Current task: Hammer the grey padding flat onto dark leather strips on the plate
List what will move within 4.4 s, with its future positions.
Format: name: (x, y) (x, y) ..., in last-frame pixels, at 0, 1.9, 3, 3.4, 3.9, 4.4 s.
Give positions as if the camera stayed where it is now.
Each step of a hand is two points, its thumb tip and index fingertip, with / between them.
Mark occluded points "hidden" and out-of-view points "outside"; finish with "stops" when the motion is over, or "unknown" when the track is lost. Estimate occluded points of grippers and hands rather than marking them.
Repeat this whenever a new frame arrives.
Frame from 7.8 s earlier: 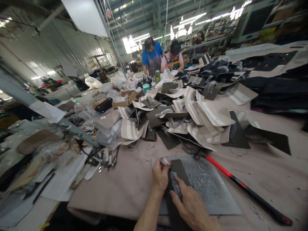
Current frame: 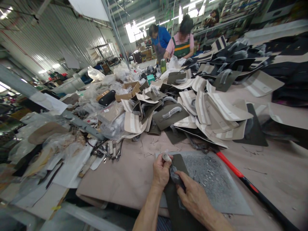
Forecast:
red and black claw hammer: (243, 179) hidden (245, 180) (245, 180) (240, 175) (237, 182)
small metal punch: (167, 158) (170, 161) (155, 154) (163, 155) (165, 155) (168, 157)
left hand: (171, 160)/(171, 158) (171, 166)/(175, 164) (162, 156)/(159, 153) (168, 156)/(167, 155) (169, 157)/(169, 156) (170, 161)/(173, 160)

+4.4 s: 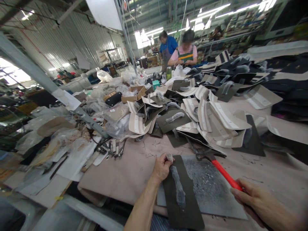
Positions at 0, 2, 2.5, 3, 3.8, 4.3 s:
red and black claw hammer: (233, 184) hidden (263, 196) stops
small metal punch: (169, 158) hidden (165, 157) (158, 156) (147, 155) (162, 157)
dark leather strip with grey wrapped handle: (284, 142) (284, 142) (284, 142) (287, 132) (184, 182) (177, 191)

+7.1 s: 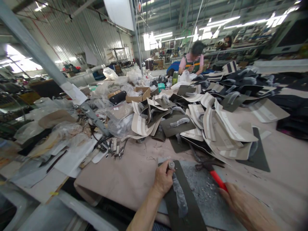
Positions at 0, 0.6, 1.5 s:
red and black claw hammer: (224, 187) (244, 200) (244, 200)
small metal punch: (171, 166) (155, 155) (167, 154)
left hand: (172, 170)/(174, 165) (160, 154)/(157, 155) (173, 157)/(171, 155)
right hand: (220, 185)/(221, 189) (186, 195)/(180, 189) (187, 194)/(185, 179)

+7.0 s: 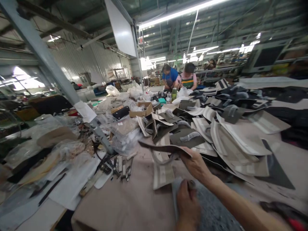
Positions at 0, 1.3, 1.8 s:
dark leather strip with grey wrapped handle: (165, 150) (219, 230) outside
left hand: (191, 191)/(190, 181) (197, 183)/(196, 182) (198, 190)/(203, 187)

